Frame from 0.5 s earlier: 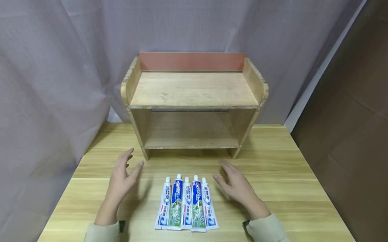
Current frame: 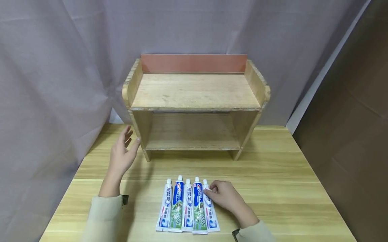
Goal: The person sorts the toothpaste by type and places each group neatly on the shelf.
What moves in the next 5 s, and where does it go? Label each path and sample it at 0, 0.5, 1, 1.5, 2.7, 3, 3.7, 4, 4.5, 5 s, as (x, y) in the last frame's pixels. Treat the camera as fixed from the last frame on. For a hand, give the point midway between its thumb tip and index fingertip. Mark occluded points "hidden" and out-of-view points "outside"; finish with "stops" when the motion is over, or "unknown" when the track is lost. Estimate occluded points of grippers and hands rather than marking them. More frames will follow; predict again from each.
white toothpaste tube with blue lettering: (210, 206) (209, 206) (210, 207) (210, 203) (213, 191) (214, 187) (218, 174) (218, 171) (218, 169) (219, 165)
right hand: (212, 190) (214, 197) (214, 200) (215, 195) (218, 182) (219, 179) (223, 166) (224, 164) (225, 162) (225, 158)

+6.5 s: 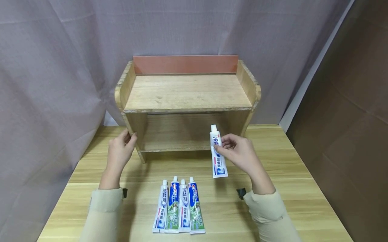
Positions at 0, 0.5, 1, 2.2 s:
white toothpaste tube with blue lettering: (217, 152) (218, 150) (220, 143) (219, 125)
right hand: (223, 146) (225, 144) (226, 138) (225, 119)

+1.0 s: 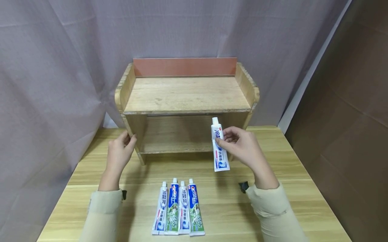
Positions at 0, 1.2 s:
white toothpaste tube with blue lettering: (219, 145) (218, 126)
right hand: (225, 139) (224, 120)

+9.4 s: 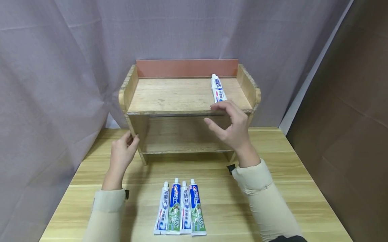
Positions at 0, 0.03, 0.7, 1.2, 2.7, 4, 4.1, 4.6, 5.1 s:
right hand: (216, 113) (216, 114) (210, 151) (204, 167) (200, 184) (203, 199) stops

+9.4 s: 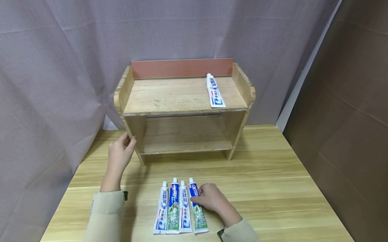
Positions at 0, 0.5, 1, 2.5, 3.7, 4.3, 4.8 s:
blue and green Crest toothpaste tube: (196, 206) (197, 206) (197, 205) (198, 201) (197, 195) (198, 186) (199, 178)
right hand: (202, 199) (202, 199) (201, 197) (202, 193) (201, 186) (203, 178) (204, 171)

